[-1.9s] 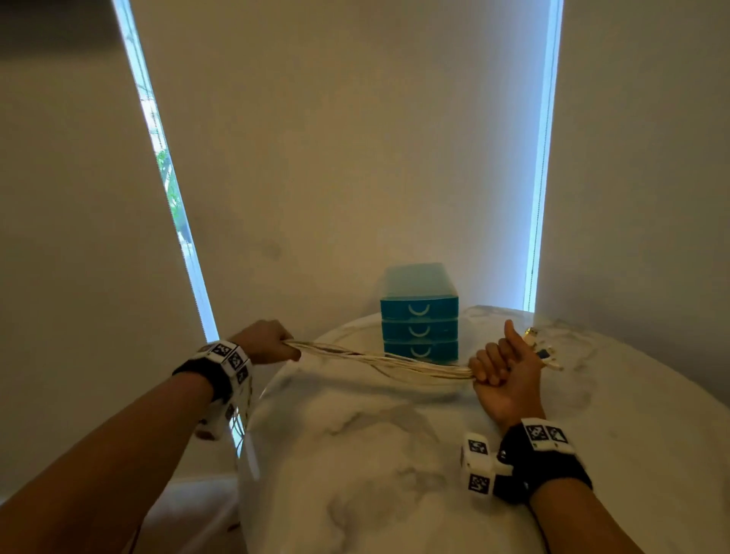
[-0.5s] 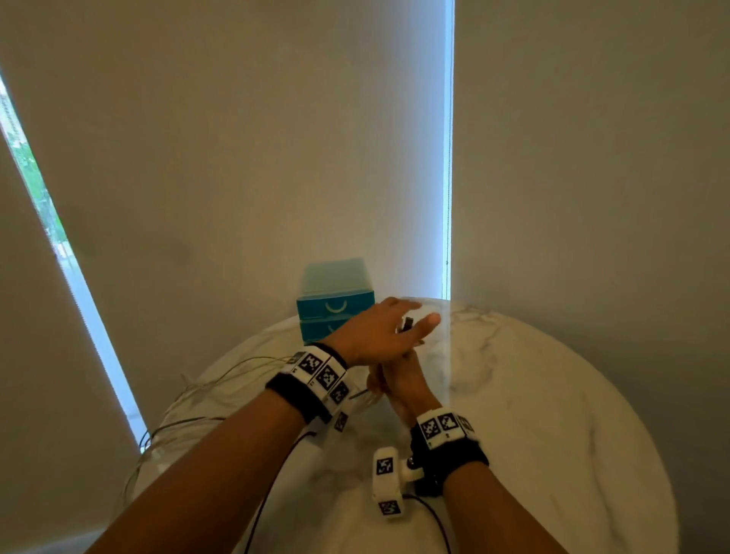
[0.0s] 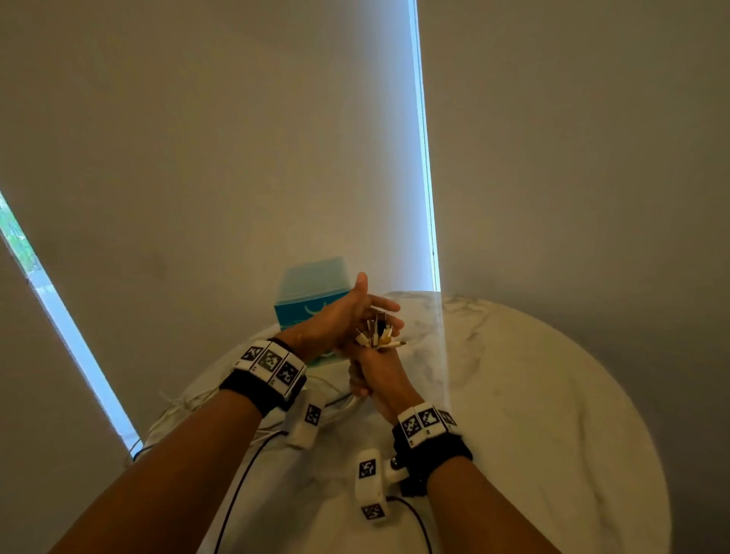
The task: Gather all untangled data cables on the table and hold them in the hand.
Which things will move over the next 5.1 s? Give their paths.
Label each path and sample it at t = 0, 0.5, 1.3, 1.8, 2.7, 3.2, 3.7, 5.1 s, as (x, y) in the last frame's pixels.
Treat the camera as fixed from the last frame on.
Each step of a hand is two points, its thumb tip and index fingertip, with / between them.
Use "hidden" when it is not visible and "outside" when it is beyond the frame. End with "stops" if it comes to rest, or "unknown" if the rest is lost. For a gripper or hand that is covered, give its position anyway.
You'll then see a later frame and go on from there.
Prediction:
bundle of white and black data cables: (340, 402) (328, 396) (332, 399) (327, 407) (339, 404) (339, 407) (353, 396) (386, 370)
left hand: (366, 278)/(395, 315) (364, 318)/(362, 321) (378, 331)/(381, 315) (371, 332)/(380, 321) (408, 325)/(405, 342) (405, 313)/(396, 344) (388, 316)/(401, 369) (380, 355)/(363, 384)
right hand: (343, 350)/(347, 351) (332, 356)/(339, 351) (348, 351)/(345, 360) (341, 356)/(340, 350) (361, 353)/(357, 363) (349, 346)/(352, 361) (386, 319)/(378, 332) (437, 334)/(426, 349)

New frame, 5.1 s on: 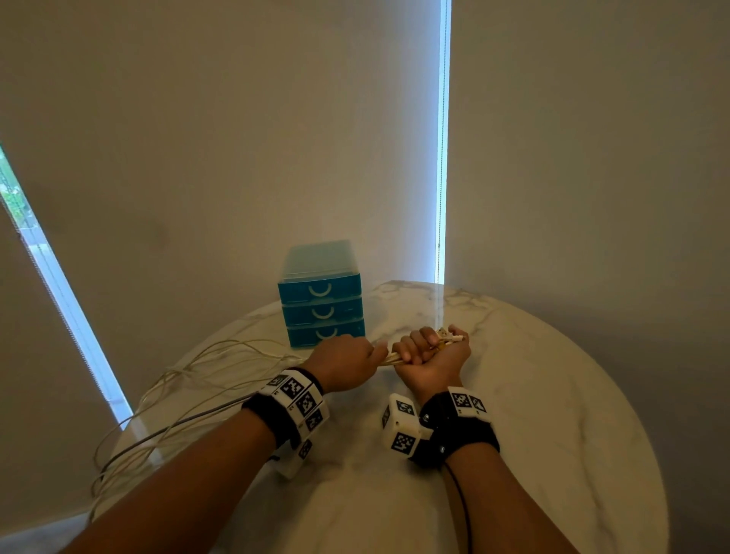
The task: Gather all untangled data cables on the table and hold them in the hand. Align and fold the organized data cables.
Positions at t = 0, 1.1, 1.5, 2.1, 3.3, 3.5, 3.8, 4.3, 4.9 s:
bundle of white and black data cables: (390, 359) (401, 360) (399, 353) (357, 335) (367, 357) (382, 357) (377, 356) (354, 345) (363, 332)
left hand: (385, 343)/(364, 370) (393, 348)/(380, 379) (385, 338)/(370, 361) (345, 312)/(324, 335) (344, 351)/(335, 374) (358, 343)/(349, 367) (368, 342)/(362, 367) (357, 320)/(339, 364) (320, 319)/(302, 358)
right hand: (444, 327)/(433, 341) (436, 336)/(443, 337) (455, 319)/(441, 333) (400, 312)/(393, 275) (389, 327)/(405, 360) (402, 345)/(427, 377) (382, 335)/(385, 351) (356, 314)/(390, 351) (427, 295)/(454, 313)

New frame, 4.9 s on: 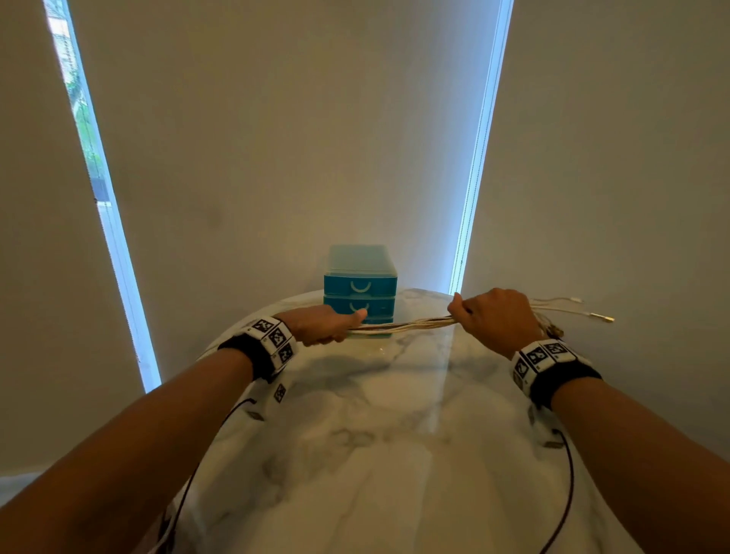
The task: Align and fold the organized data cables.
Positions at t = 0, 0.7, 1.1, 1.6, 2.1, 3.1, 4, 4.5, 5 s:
bundle of white and black data cables: (401, 327) (440, 326) (432, 351) (403, 375) (383, 344) (366, 394) (338, 354) (361, 359) (366, 366)
left hand: (368, 310)/(344, 342) (437, 300)/(429, 353) (419, 333)/(400, 372) (394, 364)/(369, 370) (384, 340)/(371, 362) (351, 364)/(333, 369) (321, 343)/(293, 357) (359, 331)/(353, 348) (360, 361)/(320, 376)
right hand: (461, 302)/(483, 322) (454, 297)/(476, 323) (455, 327)/(474, 351) (419, 351)/(427, 362) (375, 311)/(387, 360) (380, 370)/(401, 364) (357, 327)/(381, 344) (379, 327)/(398, 345) (379, 339)/(402, 358)

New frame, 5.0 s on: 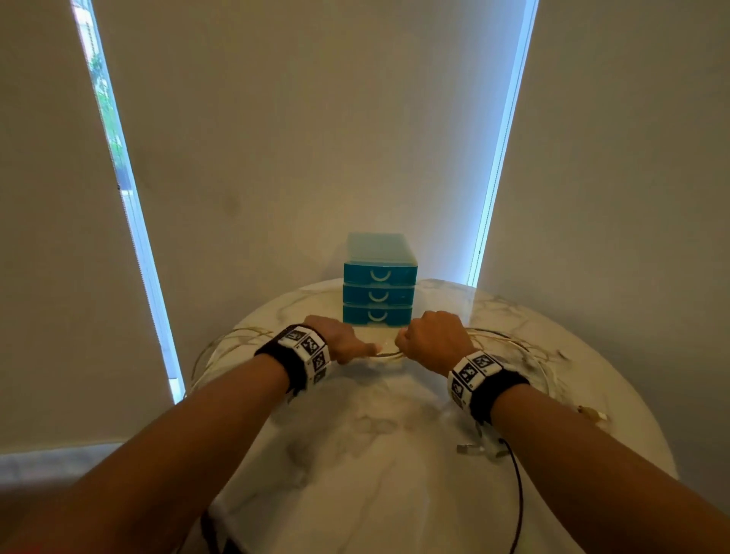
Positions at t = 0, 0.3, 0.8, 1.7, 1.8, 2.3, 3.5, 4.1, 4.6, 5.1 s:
bundle of white and black data cables: (388, 355) (388, 361) (361, 321) (350, 331) (347, 332) (337, 284) (305, 319) (351, 314) (336, 298) (329, 326)
left hand: (382, 350)/(342, 364) (380, 346)/(342, 356) (349, 306)/(329, 340) (341, 303)/(317, 323) (340, 291)/(320, 317) (309, 284)/(287, 307) (251, 306)/(233, 349) (356, 266)/(368, 314) (262, 269)/(242, 286) (247, 316)/(231, 343)
right hand: (401, 329)/(424, 349) (403, 348)/(412, 350) (380, 291)/(397, 324) (353, 288)/(342, 322) (339, 289)/(326, 334) (376, 257)/(388, 289) (359, 307)/(383, 324) (348, 318)/(354, 320) (404, 308)/(419, 318) (412, 315)/(421, 324)

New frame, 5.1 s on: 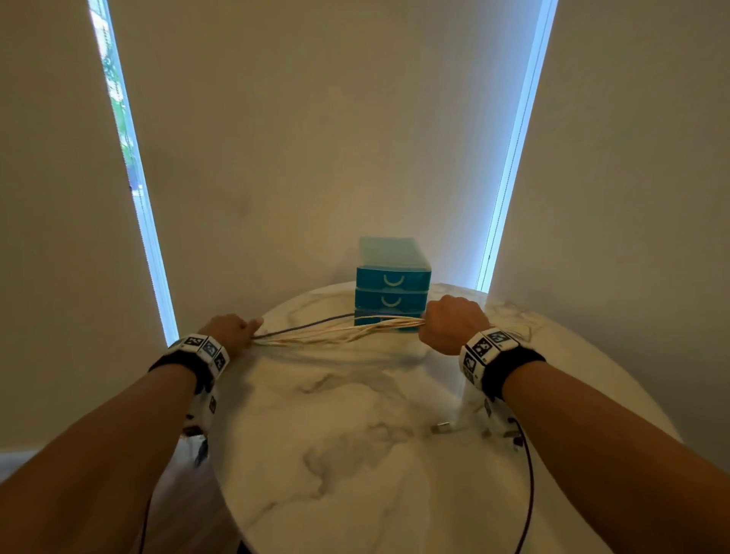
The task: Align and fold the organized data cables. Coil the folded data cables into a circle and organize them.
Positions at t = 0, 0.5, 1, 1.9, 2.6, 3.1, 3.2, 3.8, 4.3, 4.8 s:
bundle of white and black data cables: (342, 330) (398, 317) (387, 280) (441, 313) (430, 322) (439, 320) (437, 323) (447, 324) stops
left hand: (258, 318)/(242, 345) (399, 281)/(389, 337) (331, 233)/(317, 262) (448, 335)/(440, 337) (439, 376)/(445, 361) (451, 364)/(450, 363) (445, 370)/(444, 369) (449, 378)/(456, 359) (460, 369)/(449, 354) (454, 392)/(440, 386)
right hand: (427, 320)/(437, 330) (404, 309)/(418, 314) (423, 325)/(443, 340) (480, 309)/(475, 336) (455, 325)/(446, 323) (474, 315)/(445, 323) (475, 316)/(453, 325) (494, 320)/(455, 319) (494, 323)/(457, 320) (488, 323)/(456, 324)

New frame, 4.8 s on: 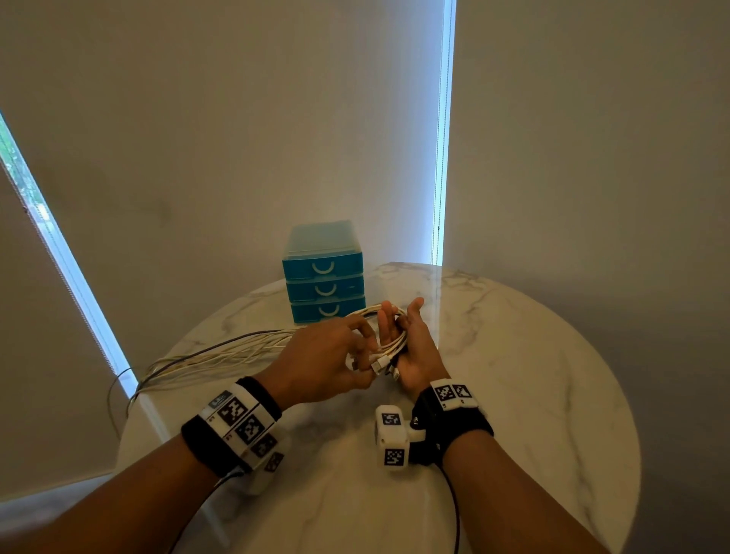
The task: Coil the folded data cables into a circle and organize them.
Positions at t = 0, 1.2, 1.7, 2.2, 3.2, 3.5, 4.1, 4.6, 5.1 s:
bundle of white and black data cables: (367, 311) (350, 299) (382, 296) (365, 289) (411, 300) (393, 306) (411, 298) (372, 361) (371, 360)
left hand: (379, 377)/(366, 373) (374, 384)/(384, 379) (374, 285)/(378, 290) (362, 258)/(357, 303) (395, 304)/(398, 332) (408, 291)/(404, 262) (405, 280)/(432, 260) (410, 307)/(419, 296) (425, 311)/(450, 302)
right hand: (416, 298)/(384, 304) (414, 281)/(400, 315) (402, 283)/(384, 308) (410, 269)/(365, 280) (396, 287)/(382, 300) (390, 301)/(391, 322) (391, 307)/(388, 320) (366, 333)/(366, 337) (361, 311)/(382, 319)

